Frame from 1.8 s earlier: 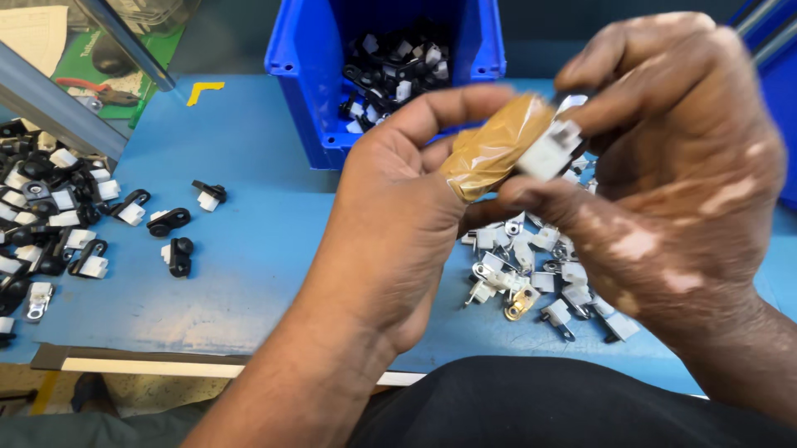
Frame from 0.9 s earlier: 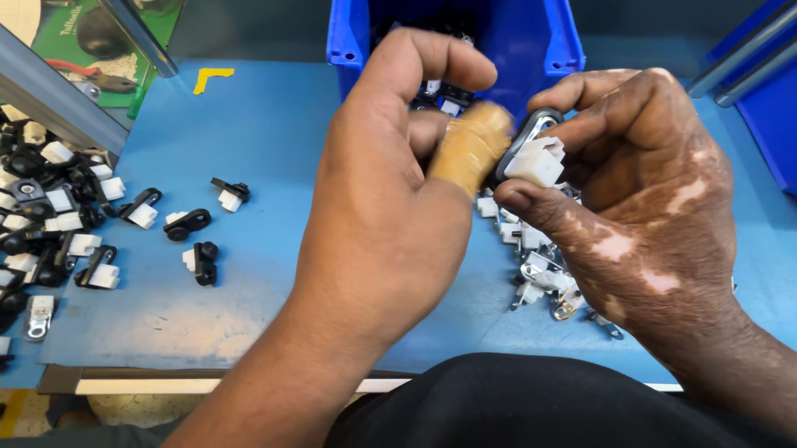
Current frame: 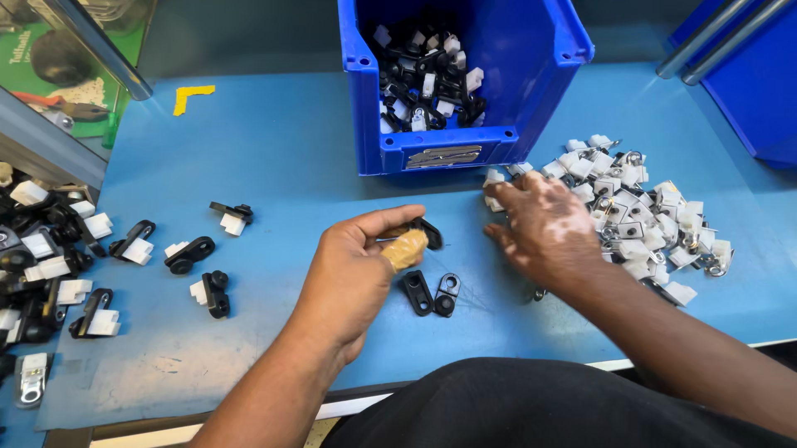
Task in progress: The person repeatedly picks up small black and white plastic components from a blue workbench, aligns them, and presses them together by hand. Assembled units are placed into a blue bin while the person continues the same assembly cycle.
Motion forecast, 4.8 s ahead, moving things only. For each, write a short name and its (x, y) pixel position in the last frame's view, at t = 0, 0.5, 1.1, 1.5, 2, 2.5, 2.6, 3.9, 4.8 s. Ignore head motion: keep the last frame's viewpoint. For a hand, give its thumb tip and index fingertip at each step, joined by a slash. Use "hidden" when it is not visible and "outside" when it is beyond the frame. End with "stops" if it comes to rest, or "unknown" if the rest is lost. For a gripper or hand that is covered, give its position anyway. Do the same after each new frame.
black rubber cover: (426, 233) (447, 210) (505, 202) (504, 200) (528, 198) hidden hidden (483, 63) hidden
white switch with metal tab: (496, 199) (490, 194) (526, 167) (535, 161) (570, 144) (622, 142) (611, 146) (503, 76) hidden
black rubber cover: (417, 294) (417, 294) hidden hidden hidden hidden hidden hidden (519, 200)
left hand: (425, 242)/(428, 210) (430, 189)/(455, 196) (504, 190)/(505, 161) (482, 183)/(483, 146) (525, 160)/(511, 147) (547, 136)/(521, 89) (545, 116)/(528, 83) (459, 326)/(465, 295) (479, 191)/(501, 197)
right hand: (489, 228)/(494, 189) (498, 210)/(493, 179) (529, 185)/(516, 160) (528, 181)/(544, 119) (555, 169)/(587, 111) (565, 153)/(574, 129) (554, 156)/(563, 134) (575, 171)/(575, 102) (532, 218)/(528, 181)

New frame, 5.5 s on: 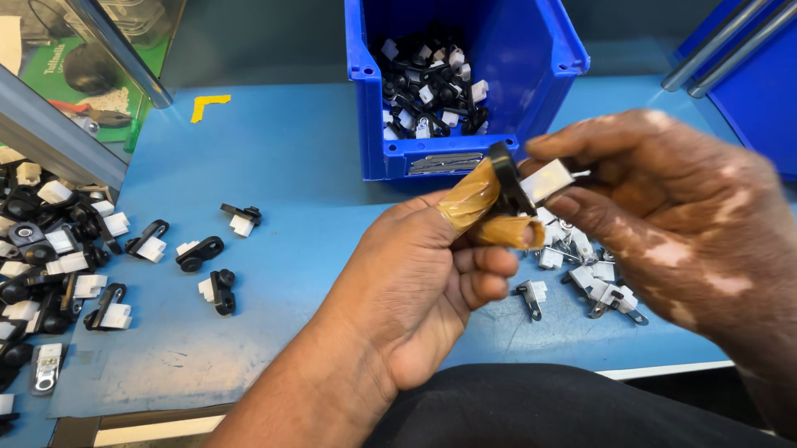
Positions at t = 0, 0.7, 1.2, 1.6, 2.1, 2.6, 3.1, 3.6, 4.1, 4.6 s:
black rubber cover: (509, 179) (516, 185) (528, 158) (546, 135) (532, 127) (525, 148) (519, 163) hidden hidden hidden
white switch with metal tab: (545, 182) (544, 150) (562, 139) (601, 130) (600, 129) (561, 168) (540, 167) hidden hidden hidden
black rubber cover: hidden hidden hidden hidden hidden hidden hidden (412, 261) (470, 224) (472, 198)
white switch with metal tab: (532, 296) (532, 296) (532, 296) (532, 296) (532, 296) (532, 296) (532, 296) (522, 298) (508, 200) (506, 190)
left hand: (482, 181)/(518, 196) (486, 176)/(497, 149) (506, 154)/(501, 106) (511, 118)/(518, 76) (524, 94)/(502, 53) (510, 179)/(506, 121) (487, 260)/(477, 221) (421, 278)/(421, 243) (452, 250)/(444, 211) (446, 191)/(478, 201)
right hand: (558, 199)/(550, 157) (556, 188)/(575, 135) (554, 173)/(606, 118) (560, 145)/(599, 93) (553, 118)/(566, 106) (528, 206)/(581, 151) (542, 203)/(539, 138) (520, 314)/(510, 294) (524, 215)/(519, 193) (525, 206)/(519, 167)

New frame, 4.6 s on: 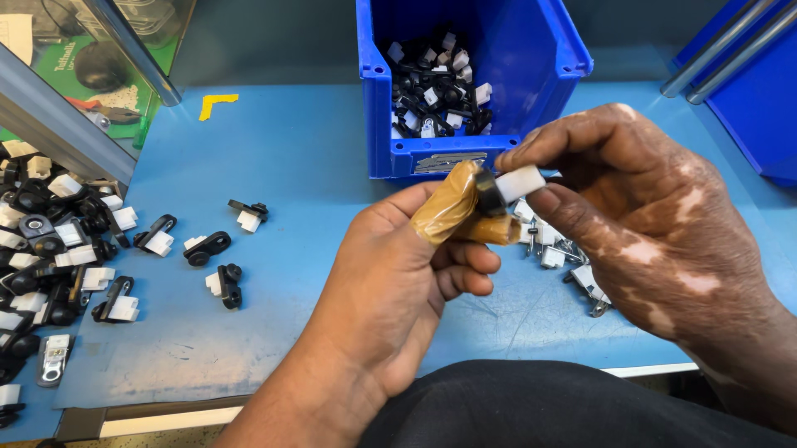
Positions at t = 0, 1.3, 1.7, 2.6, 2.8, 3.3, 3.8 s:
black rubber cover: (487, 190) (517, 190) (551, 122) (490, 161) (495, 165) (508, 174) hidden
white switch with metal tab: (519, 184) (545, 148) (615, 110) (521, 162) (541, 179) (530, 184) hidden
left hand: (458, 186)/(489, 197) (491, 155)/(488, 141) (507, 134)/(502, 103) (476, 124)/(473, 78) (496, 162)/(498, 109) (463, 158)/(491, 152) (379, 301)/(364, 281)
right hand: (537, 201)/(532, 162) (545, 159)/(588, 105) (560, 126)/(585, 79) (529, 196)/(547, 154) (510, 211)/(551, 137) (530, 223)/(559, 153) (525, 134)/(576, 93)

